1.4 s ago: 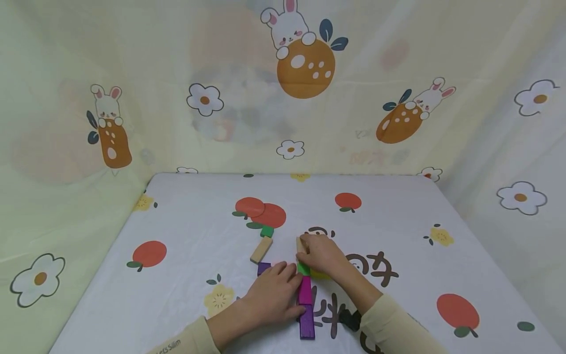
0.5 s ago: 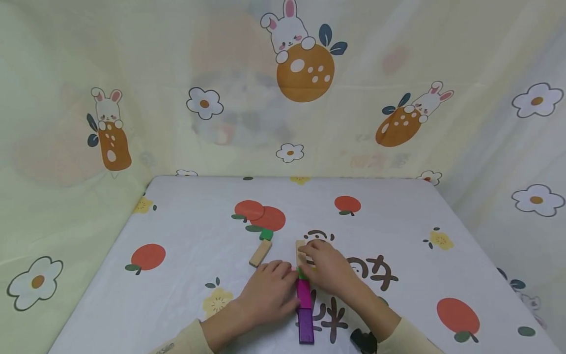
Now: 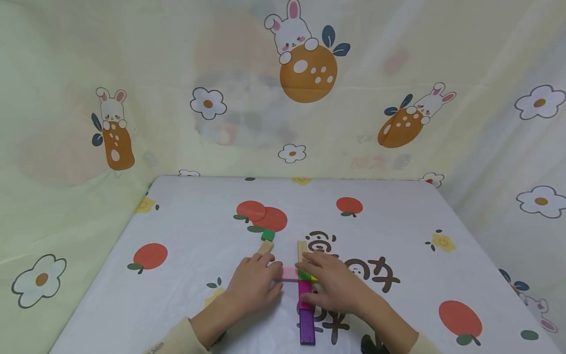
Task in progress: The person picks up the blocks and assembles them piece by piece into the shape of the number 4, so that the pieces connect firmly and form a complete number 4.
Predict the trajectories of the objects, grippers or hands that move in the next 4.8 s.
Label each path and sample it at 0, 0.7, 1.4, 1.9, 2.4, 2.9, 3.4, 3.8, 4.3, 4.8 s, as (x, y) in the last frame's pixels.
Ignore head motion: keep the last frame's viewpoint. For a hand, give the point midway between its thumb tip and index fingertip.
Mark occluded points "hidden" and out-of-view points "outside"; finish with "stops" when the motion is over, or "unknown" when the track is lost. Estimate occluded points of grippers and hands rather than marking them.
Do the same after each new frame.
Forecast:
left hand: (290, 276) (284, 275) (281, 271) stops
right hand: (306, 278) (307, 287) stops

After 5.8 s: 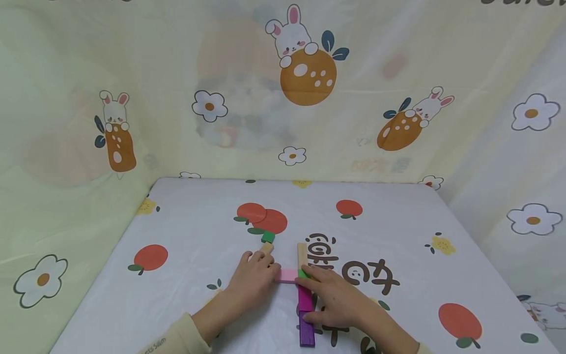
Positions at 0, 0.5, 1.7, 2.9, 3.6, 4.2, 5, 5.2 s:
natural wood rectangular block: (266, 249) (266, 249) (266, 249) (266, 249) (266, 249) (266, 249) (254, 257) (254, 257)

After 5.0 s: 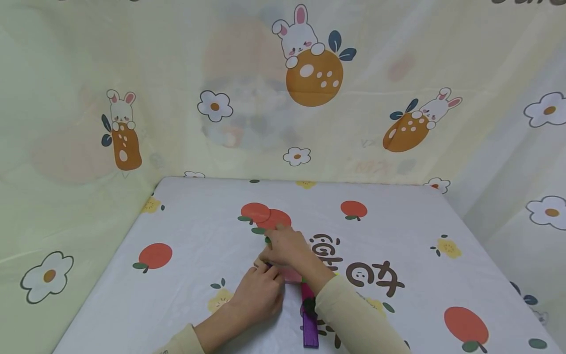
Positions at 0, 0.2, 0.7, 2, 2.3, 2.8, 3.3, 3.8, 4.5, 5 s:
natural wood rectangular block: (261, 260) (260, 261) hidden (270, 257) (271, 258) (272, 257) stops
right hand: (275, 247) (271, 247) (273, 251) (286, 250) (286, 251) (285, 254) (283, 257) (284, 257) (281, 246) (276, 235)

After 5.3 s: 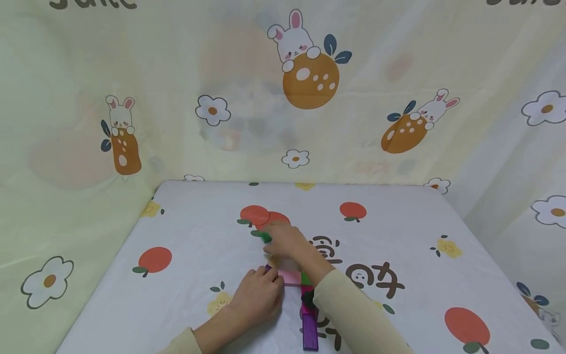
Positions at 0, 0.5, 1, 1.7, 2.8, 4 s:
small dark green cube: (266, 237) (265, 238) (266, 236) (271, 231) (281, 236) (284, 241)
right hand: (272, 237) (274, 238) (275, 235) (279, 228) (290, 236) (293, 240)

